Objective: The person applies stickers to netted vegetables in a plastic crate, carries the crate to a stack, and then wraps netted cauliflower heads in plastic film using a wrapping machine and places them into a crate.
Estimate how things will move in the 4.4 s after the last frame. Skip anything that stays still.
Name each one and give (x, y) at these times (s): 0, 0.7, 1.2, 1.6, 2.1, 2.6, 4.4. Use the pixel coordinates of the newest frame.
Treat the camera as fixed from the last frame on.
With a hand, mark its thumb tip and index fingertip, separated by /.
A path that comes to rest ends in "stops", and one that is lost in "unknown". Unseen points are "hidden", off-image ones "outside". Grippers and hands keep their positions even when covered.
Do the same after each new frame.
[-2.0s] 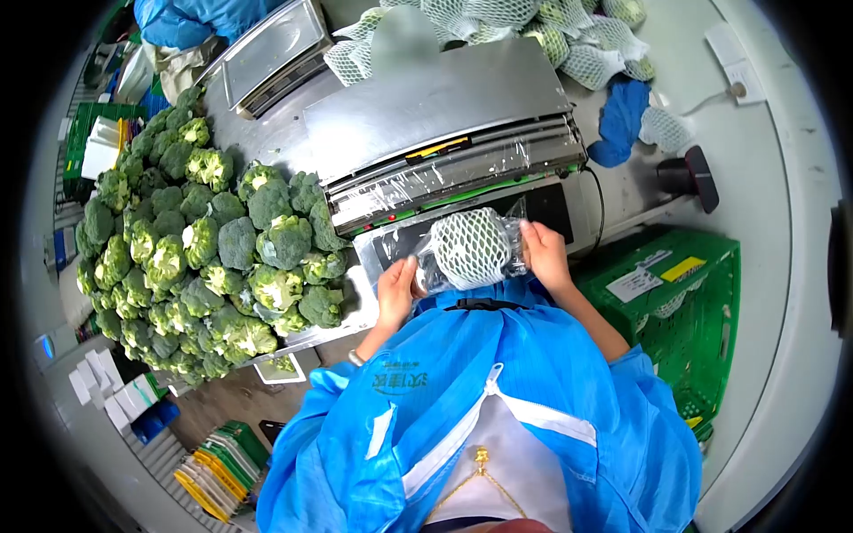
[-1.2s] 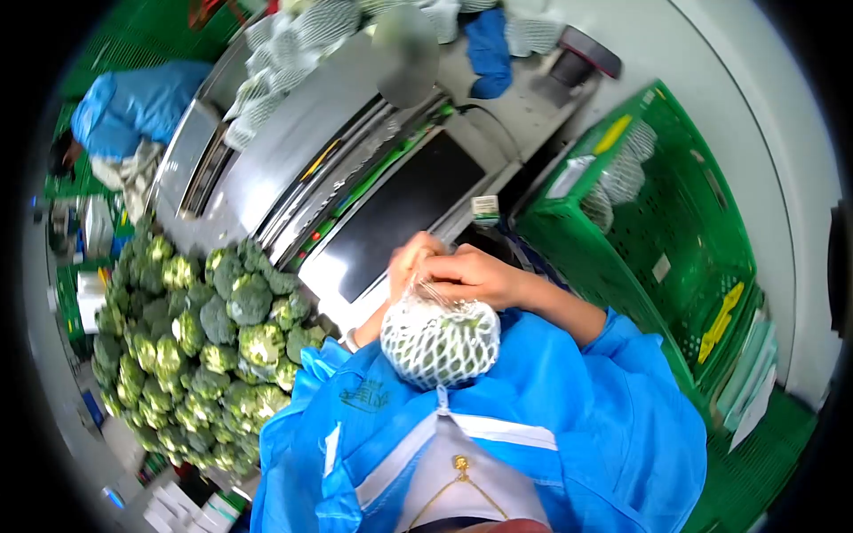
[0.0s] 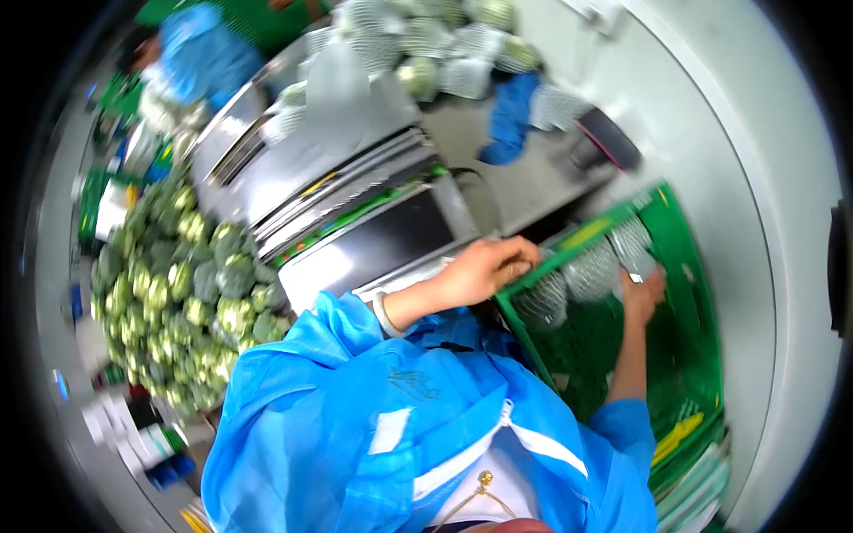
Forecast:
broccoli in white foam net: (637, 256) hidden hidden hidden hidden hidden (643, 280)
broccoli in white foam net: hidden (292, 119) (256, 116) (271, 125) (294, 144) (294, 144) (352, 259)
clear plastic wrapping film: (349, 203) (349, 203) (349, 203) (349, 203) (349, 203) (328, 198) (347, 205)
left hand: (526, 268)/(534, 258) (306, 123)/(289, 112) (273, 135)/(261, 115) (275, 144)/(253, 128) (261, 177)/(259, 173) (256, 214)/(258, 219) (314, 259)/(314, 265)
right hand: (624, 272)/(662, 266) (400, 222)/(392, 206) (320, 195)/(312, 184) (308, 140)/(302, 103) (325, 131)/(338, 111) (368, 144)/(373, 151) (391, 225)/(404, 233)

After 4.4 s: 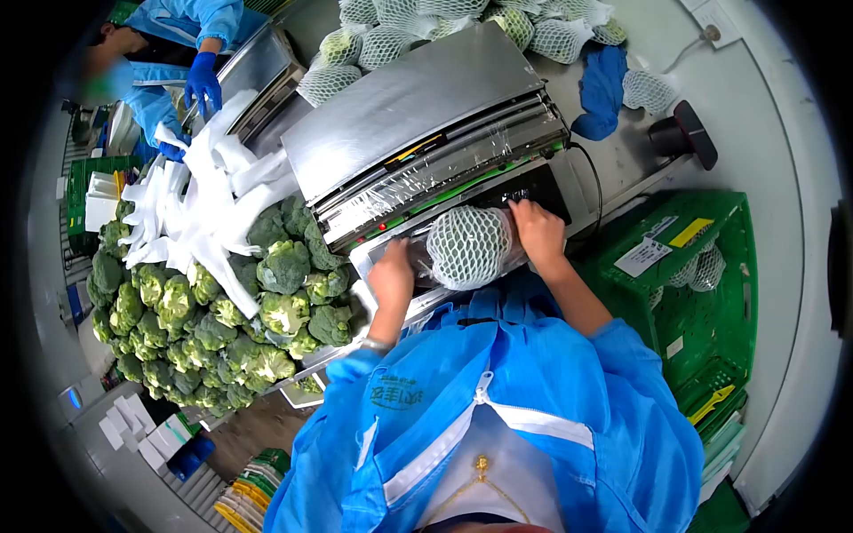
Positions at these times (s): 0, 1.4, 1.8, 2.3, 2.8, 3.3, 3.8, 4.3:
broccoli in white foam net: (468, 247) (707, 323) (691, 300) hidden hidden hidden hidden hidden
broccoli in white foam net: (328, 83) (328, 83) (328, 83) (334, 84) (338, 74) (383, 116) (380, 113) (373, 103)
clear plastic wrapping film: (446, 180) (446, 180) (446, 180) (446, 180) (446, 180) (446, 180) (424, 176) (393, 122)
left hand: (408, 244)/(404, 250) (719, 294)/(735, 288) (692, 316)/(716, 303) (320, 76)/(290, 85) (330, 72)/(316, 61) (384, 160)/(350, 114) (346, 210)/(344, 217) (341, 117)/(336, 113)
right hand: (511, 205)/(525, 215) (727, 359)/(720, 325) (682, 314)/(700, 299) (630, 262)/(640, 236) (466, 202)/(455, 184) (447, 132)/(429, 76) (495, 128)/(505, 138) (410, 72)/(416, 70)

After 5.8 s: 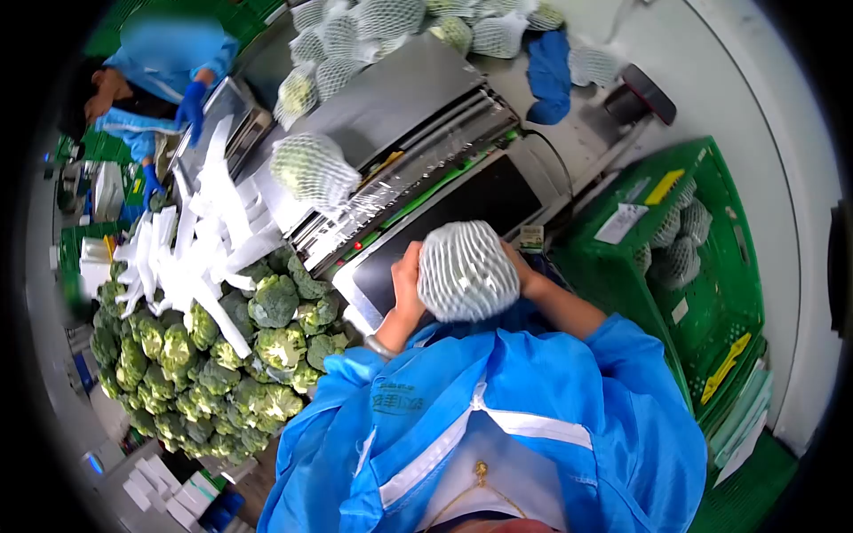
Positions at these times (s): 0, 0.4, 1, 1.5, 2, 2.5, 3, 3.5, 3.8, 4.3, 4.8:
broccoli in white foam net: (467, 270) (563, 373) (709, 319) (652, 295) stops
broccoli in white foam net: (313, 171) (313, 171) (313, 171) (313, 171) (313, 171) (362, 133) (356, 129) (356, 129) (350, 133) (417, 233) (450, 253)
clear plastic wrapping film: (407, 191) (407, 191) (407, 191) (407, 191) (407, 191) (407, 191) (403, 188) (358, 116) (383, 163) (399, 202) (405, 184)
left hand: (430, 256)/(429, 254) (561, 280)/(564, 290) (697, 296)/(706, 281) (650, 276)/(660, 262) (312, 203)/(288, 193) (344, 123)/(331, 112) (334, 223)/(328, 234) (284, 129)/(286, 133) (341, 148)/(314, 125) (362, 220)/(405, 230) (376, 279)/(390, 293)
right hand: (472, 250)/(461, 243) (603, 339)/(595, 336) (734, 342)/(720, 300) (665, 309)/(676, 288) (661, 247)/(665, 235) (375, 154)/(356, 103) (448, 140)/(459, 135) (379, 59)/(377, 61) (363, 118)/(370, 106) (445, 219)/(455, 224) (497, 204)/(509, 222)

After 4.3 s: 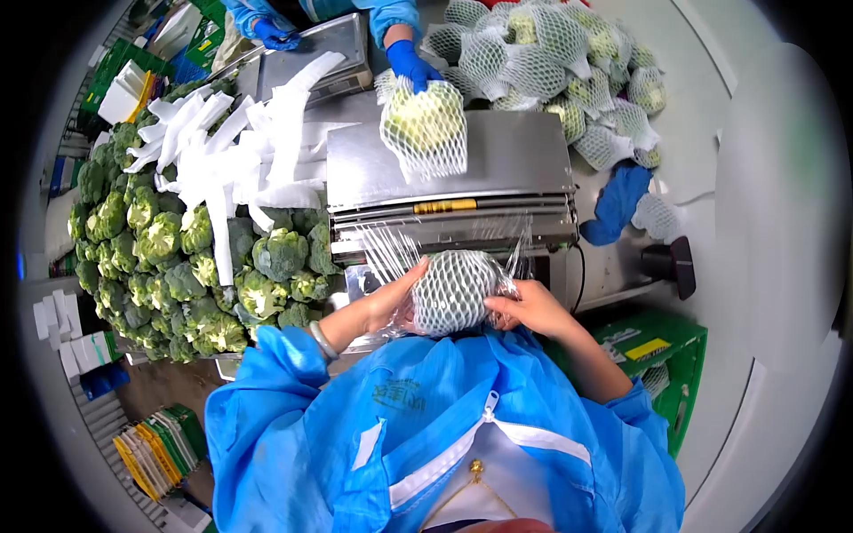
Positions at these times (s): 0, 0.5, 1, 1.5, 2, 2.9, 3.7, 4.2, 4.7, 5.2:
broccoli in white foam net: (456, 290) (461, 308) (460, 372) (524, 461) (632, 438) (649, 414) stops
broccoli in white foam net: (424, 124) (424, 124) (424, 124) (424, 124) (424, 124) (424, 124) (424, 124) (440, 164) (454, 297) (456, 307)
clear plastic wrapping film: (449, 248) (457, 228) (457, 228) (457, 228) (456, 224) (456, 216) (439, 136) (443, 208) (452, 252) (458, 223)
left hand: (422, 256)/(443, 277) (391, 297)/(395, 313) (465, 340)/(461, 339) (584, 439)/(576, 436) (669, 435)/(671, 431) (360, 250)/(354, 246) (340, 116)/(344, 121) (425, 201)/(414, 148) (417, 290)/(429, 304) (401, 284)/(391, 293)
right hand: (489, 300)/(490, 303) (521, 294)/(520, 312) (482, 359)/(475, 344) (576, 471)/(581, 463) (639, 492)/(662, 458) (644, 344)/(656, 323) (539, 113)/(529, 113) (463, 170)/(473, 154) (492, 301)/(502, 313) (509, 285)/(516, 297)

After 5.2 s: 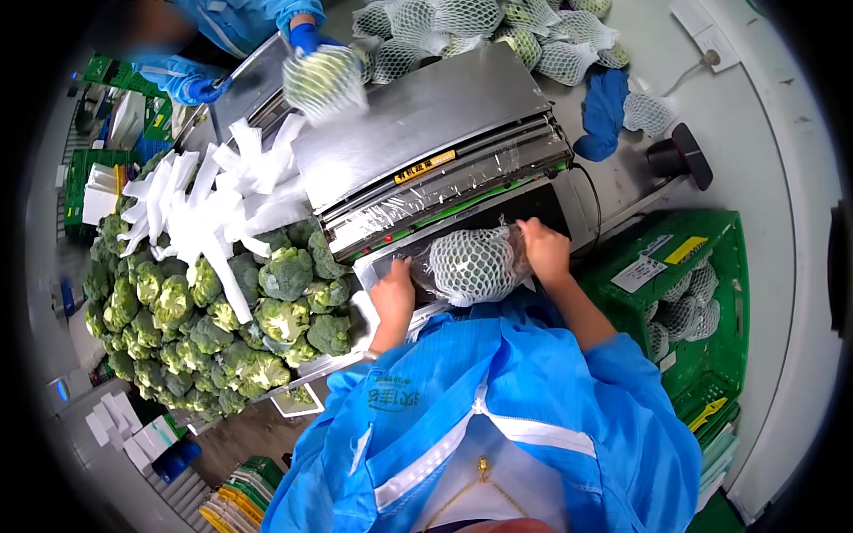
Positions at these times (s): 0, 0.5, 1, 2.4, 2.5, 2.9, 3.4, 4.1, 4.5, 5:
broccoli in white foam net: (472, 265) (486, 371) (584, 392) hidden hidden hidden hidden hidden hidden hidden
broccoli in white foam net: (324, 81) (324, 81) (324, 81) (324, 81) (324, 81) (324, 81) (404, 116) (447, 250) (471, 259) (477, 270)
clear plastic wrapping film: (446, 188) (446, 188) (446, 188) (446, 188) (442, 173) (435, 186) (420, 148) (441, 213) (442, 187) (442, 187)
left hand: (409, 261)/(403, 273) (486, 294)/(477, 304) (628, 352)/(621, 362) (405, 227)/(398, 222) (350, 231)/(342, 234) (356, 217)/(355, 224) (359, 108)/(362, 105) (407, 228)/(431, 242) (402, 278)/(414, 293) (459, 269)/(452, 260)
right hand: (518, 225)/(531, 235) (484, 341)/(474, 332) (630, 421)/(642, 375) (670, 304)/(674, 278) (600, 240)/(599, 216) (502, 150)/(509, 157) (431, 86)/(439, 85) (480, 236)/(486, 246) (521, 236)/(531, 253) (500, 250)/(496, 246)

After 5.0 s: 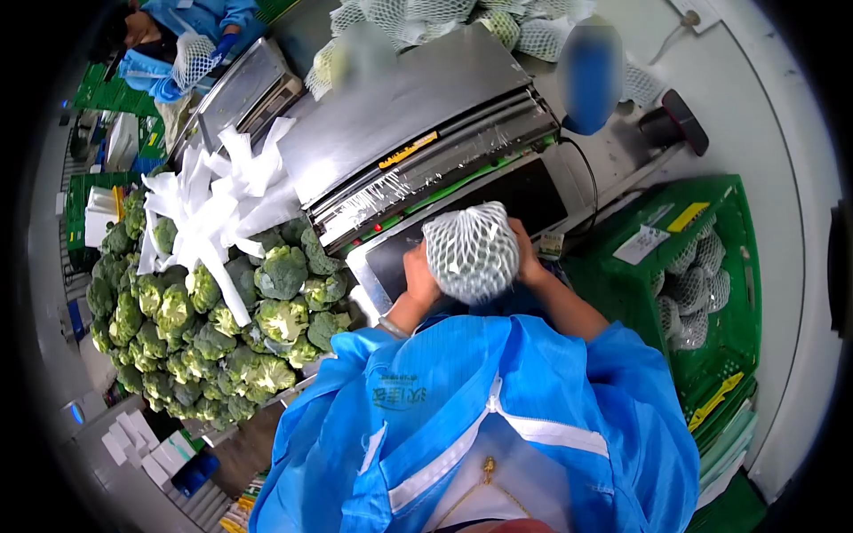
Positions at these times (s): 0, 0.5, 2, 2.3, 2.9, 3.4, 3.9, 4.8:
broccoli in white foam net: (471, 252) (525, 391) (667, 351) (671, 349) hidden hidden hidden hidden
broccoli in white foam net: (195, 59) (195, 59) (195, 59) (195, 59) (195, 59) (195, 59) (361, 124) (438, 226)
clear plastic wrapping film: (426, 168) (426, 168) (426, 168) (426, 168) (426, 173) (414, 184) (383, 146) (428, 184)
left hand: (451, 252)/(444, 244) (557, 311)/(544, 317) (663, 333)/(676, 329) (653, 323)/(665, 303) (355, 204)/(348, 211) (329, 228)/(332, 241) (313, 125)/(319, 125) (389, 240)/(428, 249)
right hand: (491, 229)/(487, 225) (534, 371)/(522, 363) (659, 377)/(688, 349) (675, 370)/(688, 352) (481, 132)/(499, 122) (483, 132)/(492, 140) (372, 85)/(381, 84) (501, 214)/(516, 234)

